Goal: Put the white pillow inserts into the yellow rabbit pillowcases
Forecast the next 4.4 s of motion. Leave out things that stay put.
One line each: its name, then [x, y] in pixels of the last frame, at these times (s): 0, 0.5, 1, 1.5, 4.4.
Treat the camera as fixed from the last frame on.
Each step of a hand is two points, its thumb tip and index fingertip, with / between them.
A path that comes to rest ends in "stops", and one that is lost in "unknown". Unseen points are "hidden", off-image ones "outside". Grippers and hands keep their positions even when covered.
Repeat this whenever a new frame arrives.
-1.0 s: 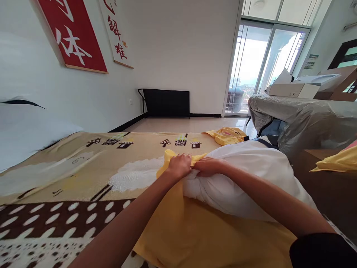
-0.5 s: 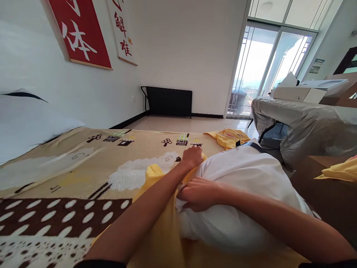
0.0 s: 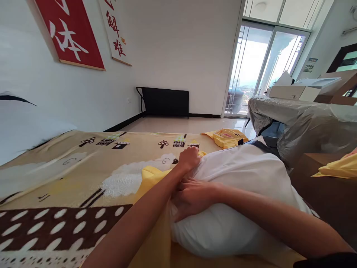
white pillow insert: [240, 194] [239, 200] [241, 200] [248, 183] [245, 180]
yellow rabbit pillowcase: [156, 220] [155, 212] [159, 189] [185, 217] [197, 199]
left hand: [197, 156]/[198, 155] [198, 157]/[198, 156] [213, 153]/[215, 153] [183, 167]/[185, 163] [179, 167]/[179, 171]
right hand: [183, 206]/[176, 200] [210, 169]/[212, 166] [223, 156]/[222, 157] [221, 156]/[220, 153] [205, 197]/[195, 187]

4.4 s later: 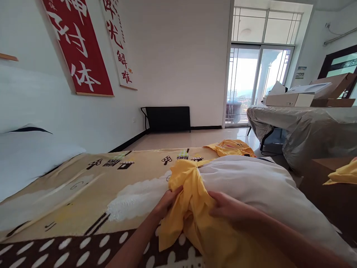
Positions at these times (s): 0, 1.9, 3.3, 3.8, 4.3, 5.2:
yellow rabbit pillowcase: [204, 220] [208, 205] [200, 206] [202, 209] [197, 212] [205, 210]
right hand: [210, 217]/[199, 206] [178, 201]/[176, 203] [167, 229]/[170, 226] [167, 211]/[165, 207] [151, 264]/[156, 264] [170, 204]/[172, 210]

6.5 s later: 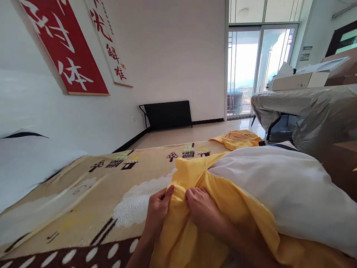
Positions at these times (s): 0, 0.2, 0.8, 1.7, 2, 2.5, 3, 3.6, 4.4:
left hand: [175, 187]/[174, 198] [180, 189]/[182, 197] [177, 193]/[178, 199] [167, 187]/[172, 187] [173, 194]/[172, 208] [169, 191]/[171, 188] [162, 193]/[167, 187] [185, 200]/[189, 196] [184, 205]/[183, 211]
right hand: [194, 205]/[188, 205] [193, 199]/[188, 202] [189, 195]/[185, 194] [180, 210]/[181, 214] [181, 200]/[180, 204] [181, 208]/[179, 201] [192, 192]/[193, 197] [188, 200]/[188, 207] [188, 193]/[188, 200]

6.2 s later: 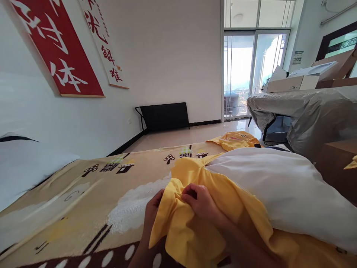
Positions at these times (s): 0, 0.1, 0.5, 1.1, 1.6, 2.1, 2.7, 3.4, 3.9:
right hand: [182, 198]/[182, 200] [182, 197]/[183, 200] [184, 194]/[182, 197] [193, 181]/[194, 184] [181, 201]/[180, 201] [179, 200]/[186, 202] [183, 191]/[189, 200] [186, 200]/[192, 197] [185, 196]/[189, 198]

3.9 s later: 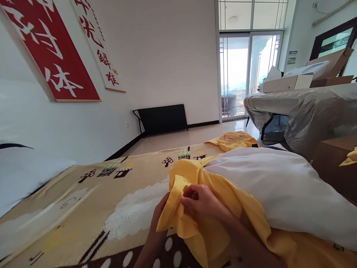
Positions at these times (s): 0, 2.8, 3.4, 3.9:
yellow rabbit pillowcase: [226, 206] [207, 214] [226, 207] [226, 206]
left hand: [176, 201]/[179, 194] [165, 211]/[161, 200] [179, 207]/[181, 195] [174, 205]/[174, 205]
right hand: [182, 199]/[187, 201] [204, 186]/[198, 186] [180, 202]/[182, 204] [179, 207]/[183, 210]

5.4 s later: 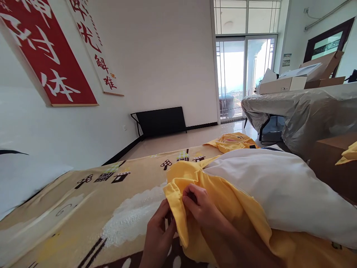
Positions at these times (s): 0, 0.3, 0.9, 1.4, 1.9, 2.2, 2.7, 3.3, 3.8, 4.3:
yellow rabbit pillowcase: [226, 208] [226, 208] [215, 205] [209, 210] [220, 209] [219, 206] [218, 206] [221, 205] stops
right hand: [182, 199]/[186, 203] [186, 195]/[186, 199] [173, 227]/[174, 219] outside [172, 213]/[173, 211] [169, 209]/[175, 210] [171, 209]/[178, 210] [176, 203]/[180, 205] [175, 208]/[179, 210] [177, 202]/[181, 205]

